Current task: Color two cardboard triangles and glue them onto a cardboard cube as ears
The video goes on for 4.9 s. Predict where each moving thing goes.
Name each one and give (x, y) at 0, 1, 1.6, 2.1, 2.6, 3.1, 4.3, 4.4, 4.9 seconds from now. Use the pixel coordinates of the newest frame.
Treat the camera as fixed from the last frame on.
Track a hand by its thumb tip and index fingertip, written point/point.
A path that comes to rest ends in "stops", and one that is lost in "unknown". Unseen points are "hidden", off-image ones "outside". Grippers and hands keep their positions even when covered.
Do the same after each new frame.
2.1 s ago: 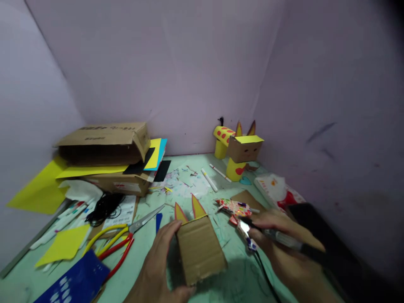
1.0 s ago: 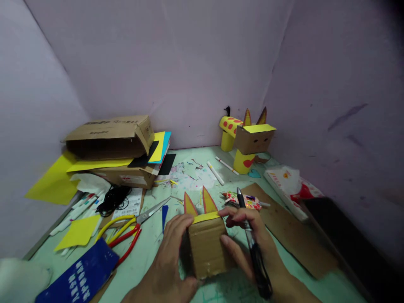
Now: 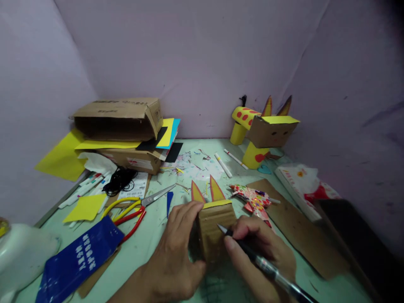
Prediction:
black pen: (265, 266) (258, 257) (253, 256) (250, 256) (251, 257) (261, 259) (287, 256) stops
left hand: (193, 260)/(202, 208) (194, 259)/(204, 208) (196, 258)/(205, 207) (196, 258)/(204, 206) (196, 258)/(204, 206) (196, 258)/(205, 206) (197, 254)/(204, 206) stops
right hand: (228, 234)/(233, 242) (224, 234)/(227, 239) (222, 232)/(224, 237) (219, 231)/(220, 236) (219, 231)/(219, 237) (221, 232)/(225, 243) (237, 223)/(240, 232) stops

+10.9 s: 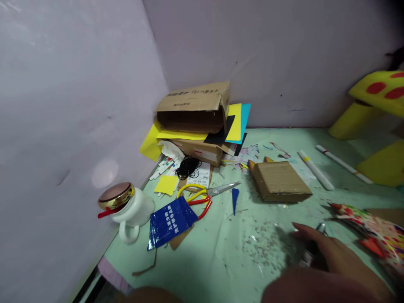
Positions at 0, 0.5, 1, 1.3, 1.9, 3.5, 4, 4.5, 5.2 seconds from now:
black pen: (313, 247) (309, 255) (304, 264) (301, 270) stops
white marker with brown tip: hidden hidden hidden hidden (284, 248) outside outside outside outside
white marker cap: hidden hidden hidden hidden (300, 223) (338, 294) hidden hidden outside

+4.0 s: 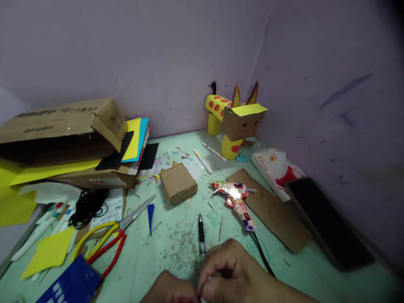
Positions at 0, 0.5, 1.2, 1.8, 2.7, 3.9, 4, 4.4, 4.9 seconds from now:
white marker with brown tip: outside outside outside outside (143, 270) (135, 253) (136, 253) (169, 300) (153, 259)
white marker cap: hidden hidden (230, 231) (209, 241) (210, 237) (210, 239) (211, 239) (210, 239) (216, 234)
right hand: (196, 293)/outside outside (224, 235)/(219, 239) (211, 237)/(201, 236) (210, 238)/(198, 232) (208, 244)/(204, 240) (210, 243)/(204, 236) (212, 241)/(207, 238) (213, 238)/(214, 230)

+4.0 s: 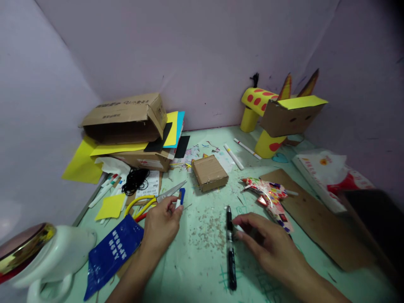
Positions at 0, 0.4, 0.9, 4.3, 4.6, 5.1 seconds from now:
white marker with brown tip: (170, 222) (200, 264) (184, 231) (177, 225) stops
white marker cap: (239, 228) (238, 228) (247, 223) hidden (232, 284) (254, 286)
small yellow paper piece: (111, 207) (111, 207) (111, 207) (225, 284) (237, 273) (244, 267)
left hand: (181, 207)/(179, 202) (215, 236)/(207, 235) (192, 215)/(189, 210) unknown
right hand: (238, 230)/(232, 224) (240, 230)/(235, 226) (244, 225)/(245, 219) (210, 242)/(208, 248) (242, 252)/(232, 245) (271, 287)/(256, 277)

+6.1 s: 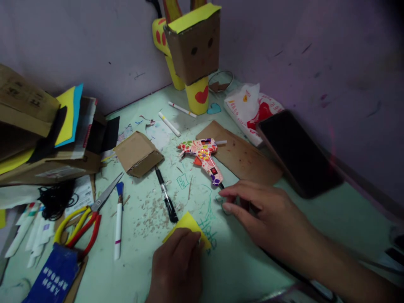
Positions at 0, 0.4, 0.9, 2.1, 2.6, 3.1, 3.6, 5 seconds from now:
black pen: (165, 194) (165, 194) (167, 197) (239, 207) (219, 207) (214, 208) (218, 212) (258, 211)
left hand: (196, 241)/(201, 239) (194, 242)/(200, 239) (190, 244)/(199, 252) (192, 243)/(199, 238) (200, 245)/(198, 237) (198, 243)/(196, 236) (199, 240)/(199, 235) (186, 254)/(195, 246)
right hand: (228, 202)/(218, 197) (226, 177)/(218, 174) (175, 188)/(169, 193) (215, 212)/(214, 220) (212, 216)/(211, 224) (208, 218)/(208, 228) (213, 222)/(212, 232) (224, 217)/(220, 223)

